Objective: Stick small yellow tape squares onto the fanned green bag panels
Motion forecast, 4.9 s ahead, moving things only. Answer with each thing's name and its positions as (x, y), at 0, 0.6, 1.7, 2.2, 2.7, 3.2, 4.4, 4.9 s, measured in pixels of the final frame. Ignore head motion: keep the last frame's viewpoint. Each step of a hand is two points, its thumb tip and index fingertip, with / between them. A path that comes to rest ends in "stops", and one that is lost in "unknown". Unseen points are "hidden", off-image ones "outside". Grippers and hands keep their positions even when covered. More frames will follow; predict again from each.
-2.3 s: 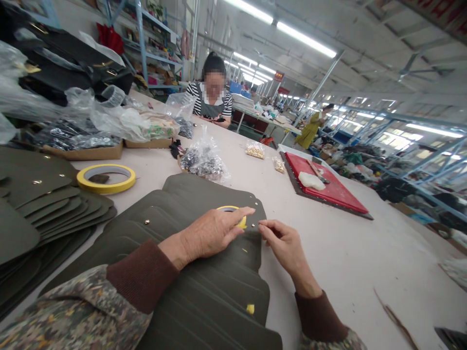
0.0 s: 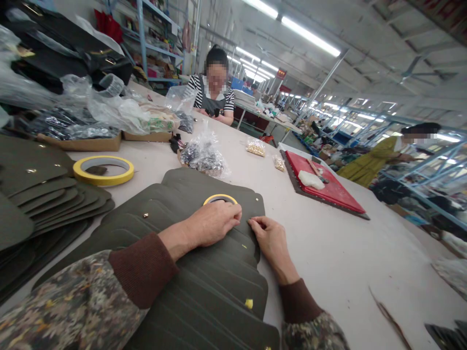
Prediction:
yellow tape roll: (220, 203) (230, 211) (224, 203) (225, 203) (232, 205) (233, 210) (221, 202) (219, 202)
left hand: (238, 221)/(236, 224) (242, 229)/(252, 213) (238, 221)/(237, 224) (238, 222)/(238, 226) (240, 221)/(245, 222) (244, 226)/(252, 216) (232, 221)/(231, 223) (232, 221)/(232, 223)
right hand: (252, 221)/(249, 224) (250, 227)/(244, 227) (259, 230)/(260, 235) (260, 230)/(261, 228) (257, 234)/(261, 252) (254, 226)/(247, 229) (255, 219)/(255, 223) (258, 217)/(257, 220)

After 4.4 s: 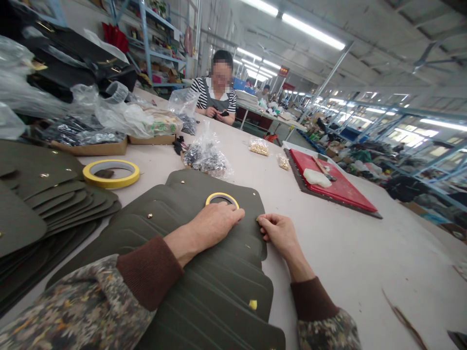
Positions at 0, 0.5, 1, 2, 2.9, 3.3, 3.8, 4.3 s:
yellow tape roll: (223, 202) (221, 202) (216, 193) (231, 205) (232, 207) (226, 203) (227, 204) (229, 206)
small yellow tape square: (258, 219) (258, 219) (251, 234) hidden hidden hidden hidden hidden
small yellow tape square: hidden hidden hidden hidden (260, 223) (255, 229) stops
left hand: (235, 221)/(234, 223) (235, 221)/(234, 223) (232, 208)/(230, 211) (243, 224)/(252, 210) (247, 220)/(245, 222) (240, 223)/(240, 223) (243, 223)/(242, 226) (243, 225)/(245, 229)
right hand: (258, 219)/(258, 222) (261, 217)/(260, 220) (254, 232)/(254, 242) (253, 222)/(247, 220) (260, 221)/(261, 224) (255, 230)/(257, 233) (257, 230)/(258, 226) (257, 230)/(255, 232)

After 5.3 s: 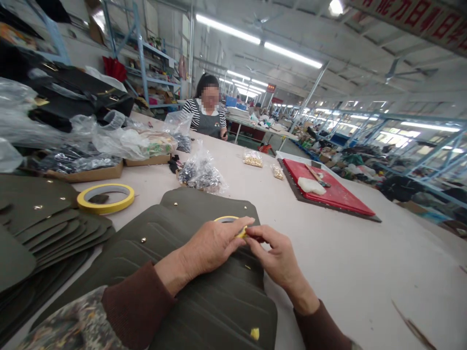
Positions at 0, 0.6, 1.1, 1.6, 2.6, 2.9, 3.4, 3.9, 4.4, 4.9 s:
yellow tape roll: (230, 225) (232, 224) (215, 218) (217, 219) (225, 219) (227, 219) (227, 218) (217, 216) stops
small yellow tape square: hidden hidden (257, 232) (250, 234) (247, 249) stops
left hand: (244, 242)/(253, 223) (243, 235)/(242, 241) (234, 234)/(233, 236) (232, 236)/(232, 240) (235, 232)/(246, 215) (239, 239)/(245, 222) (239, 232)/(239, 237) (230, 233)/(232, 236) stops
right hand: (252, 242)/(246, 239) (255, 241)/(247, 243) (259, 229)/(258, 233) (252, 234)/(251, 238) (251, 233)/(247, 227) (246, 236)/(241, 237) (249, 229)/(247, 233) (249, 227)/(250, 232) (250, 226)/(252, 227) (248, 228)/(251, 227)

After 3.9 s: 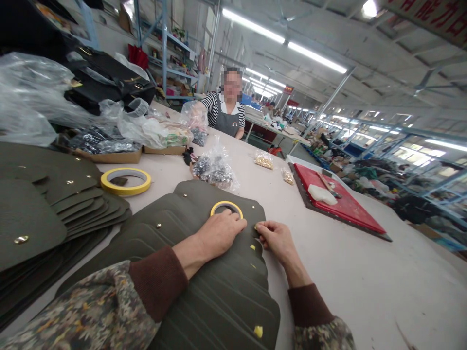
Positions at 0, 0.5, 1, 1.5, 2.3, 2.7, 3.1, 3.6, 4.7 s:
yellow tape roll: (227, 211) (228, 211) (228, 210) (229, 211) (236, 215) (235, 212) (226, 208) stops
left hand: (238, 229)/(239, 232) (240, 230)/(239, 232) (241, 229)/(240, 231) (246, 227)/(245, 231) (246, 228)/(253, 217) (247, 223)/(246, 228) (237, 224)/(237, 228) stops

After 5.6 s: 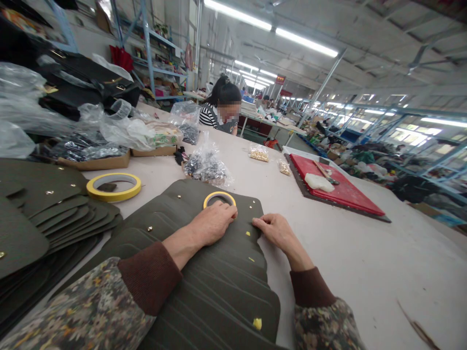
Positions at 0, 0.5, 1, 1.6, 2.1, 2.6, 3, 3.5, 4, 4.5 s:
yellow tape roll: (220, 201) (220, 206) (228, 209) (225, 211) (224, 211) (222, 208) (222, 207) (225, 208) (231, 210) (229, 208)
left hand: (233, 219)/(234, 222) (230, 225)/(231, 231) (237, 222)/(245, 206) (236, 219)/(238, 221) (238, 222)/(238, 224) (235, 224)/(234, 227) (237, 223)/(237, 225) (238, 221)/(237, 224) (241, 223)/(247, 208) (238, 219)/(241, 222)
right hand: (254, 221)/(256, 232) (258, 224)/(252, 222) (248, 222)/(243, 214) (247, 222)/(242, 223) (254, 225)/(255, 227) (251, 231)/(252, 234) (254, 228)/(256, 232) (253, 233)/(254, 242) (247, 222)/(241, 220) (249, 222)/(244, 222)

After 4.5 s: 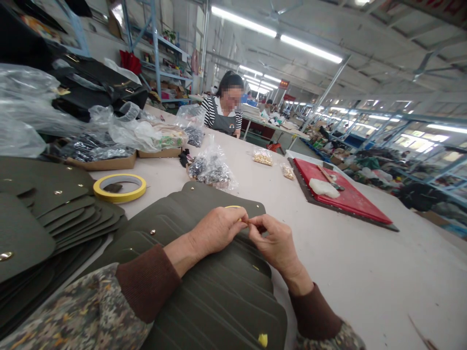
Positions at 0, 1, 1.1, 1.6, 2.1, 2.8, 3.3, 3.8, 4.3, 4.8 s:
small yellow tape square: hidden (254, 223) (253, 224) (254, 224) (257, 239) stops
left hand: (242, 224)/(246, 227) (239, 230)/(238, 232) (239, 231)/(238, 231) (239, 231)/(238, 231) (244, 223)/(248, 226) (242, 222)/(246, 221) (246, 222)/(246, 229) (241, 232)/(241, 235) (241, 233)/(240, 235) (244, 226)/(248, 229)
right hand: (254, 227)/(249, 227) (257, 223)/(256, 227) (257, 224)/(255, 227) (259, 223)/(257, 228) (258, 228)/(259, 237) (253, 224)/(247, 227) (255, 218)/(253, 221) (262, 224)/(262, 229) (266, 222)/(265, 225) (259, 225)/(264, 242)

